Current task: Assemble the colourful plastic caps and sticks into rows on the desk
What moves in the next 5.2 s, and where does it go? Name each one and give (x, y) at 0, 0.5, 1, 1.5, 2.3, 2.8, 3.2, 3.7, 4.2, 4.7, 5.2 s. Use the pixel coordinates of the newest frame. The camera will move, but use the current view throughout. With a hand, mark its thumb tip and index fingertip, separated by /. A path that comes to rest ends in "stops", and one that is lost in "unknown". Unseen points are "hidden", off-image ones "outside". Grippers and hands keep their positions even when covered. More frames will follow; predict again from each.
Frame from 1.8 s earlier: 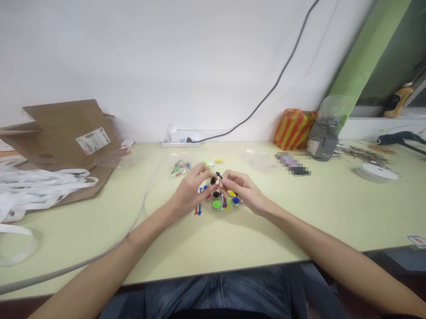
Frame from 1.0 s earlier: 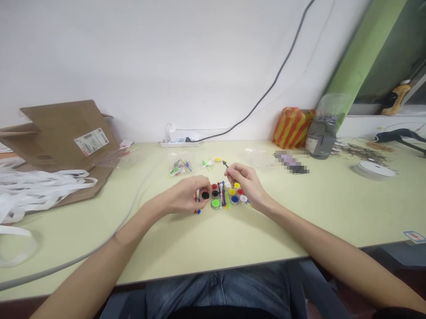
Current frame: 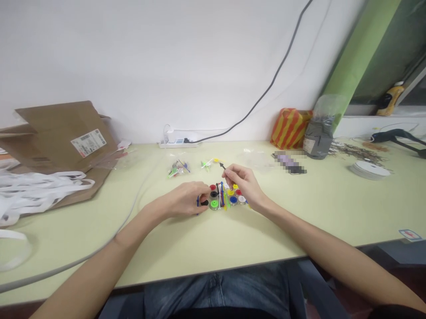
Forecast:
black plastic stick: (224, 167) (223, 166) (224, 172) (207, 169) (185, 200) (186, 211) (191, 209) (191, 206) (189, 204) stops
left hand: (204, 205)/(202, 205) (213, 193)/(201, 200) (215, 190)/(209, 199) (202, 182)/(191, 192) (186, 204)/(174, 215) (192, 200)/(186, 204) (193, 199)/(187, 204) (195, 193)/(187, 202) (192, 188)/(189, 199) (193, 194)/(188, 205) (194, 194)/(187, 206)
right hand: (225, 170)/(225, 179) (222, 172)/(219, 179) (215, 181)/(215, 186) (226, 169)/(227, 165) (227, 176)/(227, 169) (227, 177)/(228, 166) (230, 174)/(231, 164) (235, 170)/(237, 159) (237, 168)/(238, 158) (233, 172)/(234, 161) (226, 170)/(221, 163)

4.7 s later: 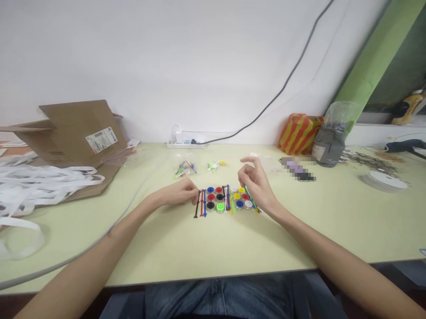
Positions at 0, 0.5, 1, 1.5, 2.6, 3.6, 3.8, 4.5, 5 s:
yellow round cap: (222, 164) (222, 164) (226, 162) (225, 170) (221, 193) (201, 169) (199, 179) (196, 187) (193, 187)
yellow plastic stick: (224, 163) (224, 163) (227, 160) (229, 167) (227, 186) (236, 182) (236, 181) (233, 182) (232, 181)
left hand: (199, 195)/(193, 206) (200, 196)/(193, 207) (196, 190)/(190, 196) (222, 177)/(226, 175) (219, 196)/(219, 195) (203, 173)/(205, 170) (200, 181)/(202, 178) (195, 190)/(196, 190) (194, 190)/(195, 189)
right hand: (241, 175)/(242, 164) (233, 173)/(229, 165) (228, 163)/(227, 163) (227, 170)/(227, 168) (224, 196)/(226, 192) (232, 176)/(237, 181) (231, 176)/(236, 181) (229, 179)/(231, 185) (228, 179)/(231, 185)

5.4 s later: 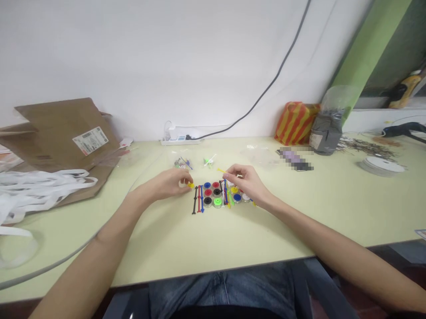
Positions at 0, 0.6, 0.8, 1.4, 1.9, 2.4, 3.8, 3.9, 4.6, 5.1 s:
yellow plastic stick: (224, 173) (203, 187) (195, 193) (195, 204) stops
white round cap: (210, 161) (210, 161) (210, 161) (210, 161) (210, 161) hidden (213, 159) (212, 159) (194, 166) (181, 195)
white plastic stick: (212, 158) (212, 158) (212, 158) (212, 158) (212, 158) hidden (213, 158) (214, 158) (228, 167) (225, 176)
left hand: (190, 188)/(193, 186) (188, 171)/(182, 180) (188, 173)/(182, 181) (190, 174)/(184, 182) (194, 175)/(186, 184) (204, 190)/(190, 193) (200, 173)/(191, 186) (202, 174)/(201, 172) (202, 169)/(202, 164) (184, 195)/(186, 191)
right hand: (223, 174)/(226, 181) (201, 183)/(205, 194) (192, 178)/(196, 186) (195, 190)/(205, 197) (215, 208)/(214, 206) (215, 194)/(213, 191) (220, 158)/(216, 160) (220, 156)/(215, 157) (228, 174)/(229, 174) (223, 172)/(227, 175)

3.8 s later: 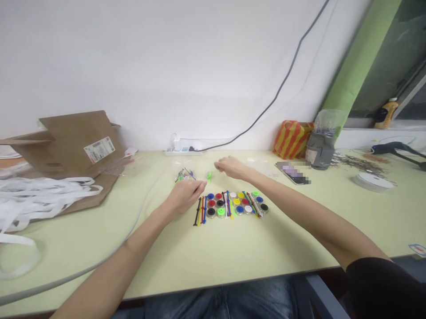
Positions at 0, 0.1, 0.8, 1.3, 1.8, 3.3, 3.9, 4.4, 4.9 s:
white round cap: (218, 170) (216, 171) (202, 177) (187, 205) (185, 206) (193, 204) stops
white plastic stick: (217, 169) (218, 170) (235, 179) (232, 187) (230, 191) (205, 209) (208, 213) stops
left hand: (206, 184)/(197, 196) (208, 184)/(207, 183) (210, 180)/(209, 176) (192, 205)/(193, 201) (190, 208)/(184, 204) (192, 173)/(194, 168) (197, 175)/(203, 174) stops
right hand: (224, 170)/(220, 172) (224, 168)/(220, 169) (235, 186)/(236, 185) (231, 183)/(234, 186) (230, 186)/(232, 188) (207, 194)/(214, 198) (220, 174)/(212, 171) (214, 178)/(214, 181) (210, 177)/(209, 177)

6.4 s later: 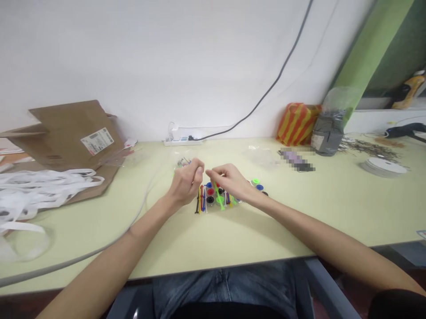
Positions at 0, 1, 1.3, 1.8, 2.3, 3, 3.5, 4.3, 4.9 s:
green round cap: (202, 168) (180, 163) (182, 202) (190, 201) stops
green plastic stick: (218, 196) (200, 196) stops
clear plastic bag: (182, 160) (182, 160) (182, 160) (182, 160) (182, 160) (187, 159) (203, 163) (232, 127) (201, 155)
bunch of colourful caps and sticks: (183, 163) (183, 163) (183, 163) (183, 163) (183, 163) (188, 163) (202, 166) (217, 155) (217, 155)
left hand: (200, 169)/(202, 173) (184, 168)/(182, 160) (183, 205)/(185, 199) (188, 203)/(184, 204) (178, 170)/(176, 176) (187, 169)/(186, 160) (198, 176)/(197, 157) (190, 168)/(189, 157) (202, 165)/(199, 154)
right hand: (206, 174)/(218, 187) (228, 181)/(221, 170) (236, 172)/(230, 167) (237, 174)/(229, 168) (234, 178)/(227, 174) (239, 170)/(232, 162) (206, 161)/(210, 152) (231, 118)/(230, 116) (224, 159)/(229, 154)

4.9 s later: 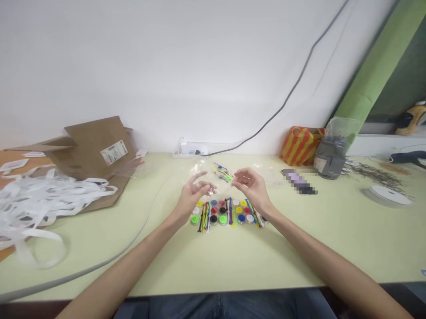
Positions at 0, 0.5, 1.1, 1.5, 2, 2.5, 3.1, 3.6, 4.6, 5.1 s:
clear plastic bag: (212, 180) (212, 177) (266, 173) stops
green stick with cap attached: (227, 178) (227, 178) (227, 178) (227, 178) (227, 178) (227, 178) (227, 178) (227, 178) (210, 183) (218, 196)
left hand: (210, 185)/(208, 174) (205, 184)/(202, 170) (202, 187)/(205, 178) (199, 187)/(205, 177) (199, 190)/(204, 179) (201, 193)/(204, 183) (201, 194)/(204, 185) (201, 195)/(205, 186) (213, 189)/(215, 182) (224, 204)/(214, 209)
right hand: (232, 182)/(236, 176) (229, 189)/(233, 171) (273, 170)/(277, 164) (258, 178)/(257, 172) (259, 179)/(258, 173) (258, 179)/(258, 173) (254, 174)/(251, 167) (238, 183)/(231, 181) (231, 190)/(221, 189) (220, 202)/(221, 203)

